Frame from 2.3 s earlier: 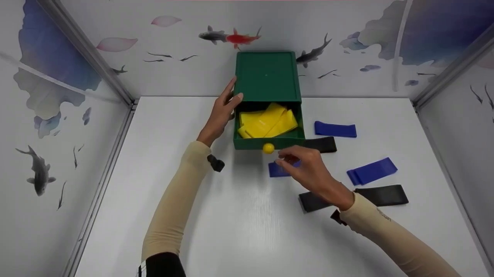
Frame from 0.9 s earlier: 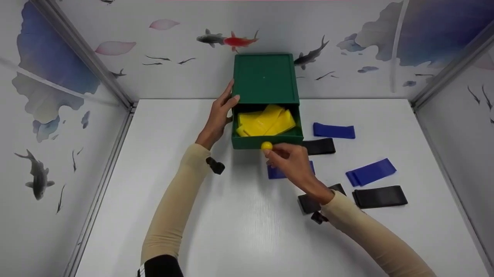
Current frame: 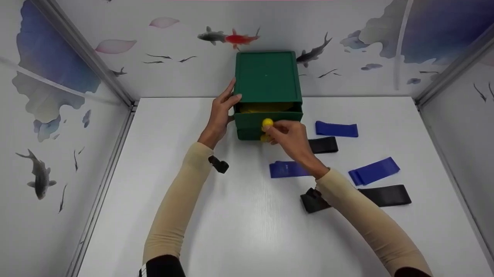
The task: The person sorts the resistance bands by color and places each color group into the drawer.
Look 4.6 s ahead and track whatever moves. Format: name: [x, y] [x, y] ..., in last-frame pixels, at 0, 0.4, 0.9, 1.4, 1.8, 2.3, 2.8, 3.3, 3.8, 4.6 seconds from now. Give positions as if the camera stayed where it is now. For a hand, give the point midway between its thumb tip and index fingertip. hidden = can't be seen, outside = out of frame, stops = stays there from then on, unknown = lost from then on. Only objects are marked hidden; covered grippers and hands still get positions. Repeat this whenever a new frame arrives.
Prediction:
green middle drawer with yellow knob: [259, 132] [259, 132] [259, 132] [259, 132] [259, 132] [266, 124] [265, 123] [265, 127] [266, 131] [268, 137]
right hand: [268, 129] [268, 122] [269, 117] [270, 118] [271, 131] [268, 132] [267, 131] [267, 136] [268, 147] [269, 157]

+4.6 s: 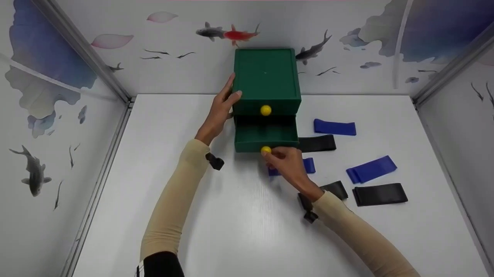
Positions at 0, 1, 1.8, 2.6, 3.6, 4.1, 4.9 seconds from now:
black resistance band: [316, 144] [316, 144] [316, 144] [316, 144] [317, 144] [319, 140] [330, 128]
right hand: [267, 155] [267, 169] [279, 177] [328, 148] [333, 142] [338, 138] [353, 121]

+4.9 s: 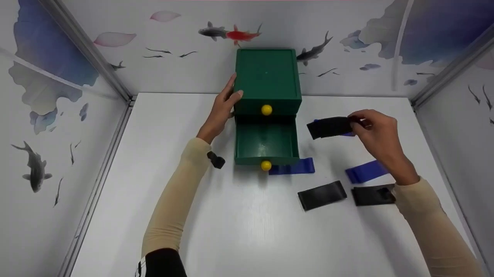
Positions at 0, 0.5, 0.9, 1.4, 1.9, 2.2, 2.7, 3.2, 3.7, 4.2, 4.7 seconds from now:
black resistance band: [331, 127] [321, 117] [294, 117] [266, 125] [251, 129] [255, 129] [258, 132] [259, 134] [258, 135] [262, 135] [262, 135]
right hand: [353, 121] [345, 111] [314, 111] [282, 119] [268, 119] [272, 122] [277, 125] [277, 128] [280, 130] [290, 128] [329, 139]

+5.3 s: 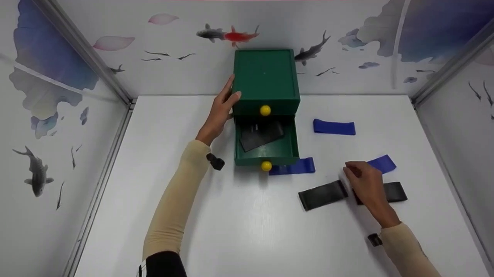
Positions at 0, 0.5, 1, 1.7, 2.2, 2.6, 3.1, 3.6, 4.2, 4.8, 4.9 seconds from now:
black resistance band: [323, 195] [323, 195] [323, 197] [325, 195] [323, 193] [326, 179] [338, 152] [334, 128] [305, 119] [267, 132] [260, 134]
right hand: [347, 167] [344, 182] [340, 188] [340, 185] [337, 183] [341, 172] [349, 149] [348, 123] [317, 112] [272, 123] [266, 125]

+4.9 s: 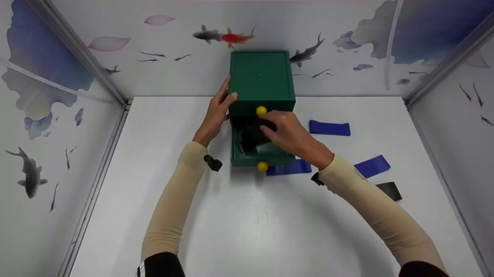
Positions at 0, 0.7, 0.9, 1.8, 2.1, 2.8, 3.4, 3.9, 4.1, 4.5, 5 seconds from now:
black resistance band: [256, 135] [258, 139] [259, 138] [263, 144] stops
black resistance band: [387, 191] [387, 191] [387, 191] [387, 191] [387, 191] [387, 191] [387, 191] [368, 192] [368, 193] [369, 195] [374, 195]
right hand: [262, 126] [274, 128] [276, 130] [322, 130] [340, 138] [362, 159] [383, 176] [392, 186] [392, 187] [388, 189] [388, 185]

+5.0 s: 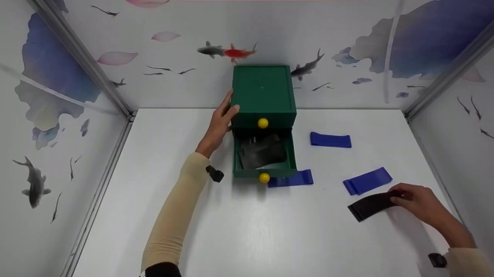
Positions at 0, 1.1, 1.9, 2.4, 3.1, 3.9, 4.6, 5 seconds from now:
black resistance band: [373, 205] [370, 173] [334, 145] [302, 139] [259, 155] [264, 157] stops
right hand: [390, 198] [383, 169] [349, 141] [316, 134] [271, 148] [281, 156] [294, 160] [292, 177]

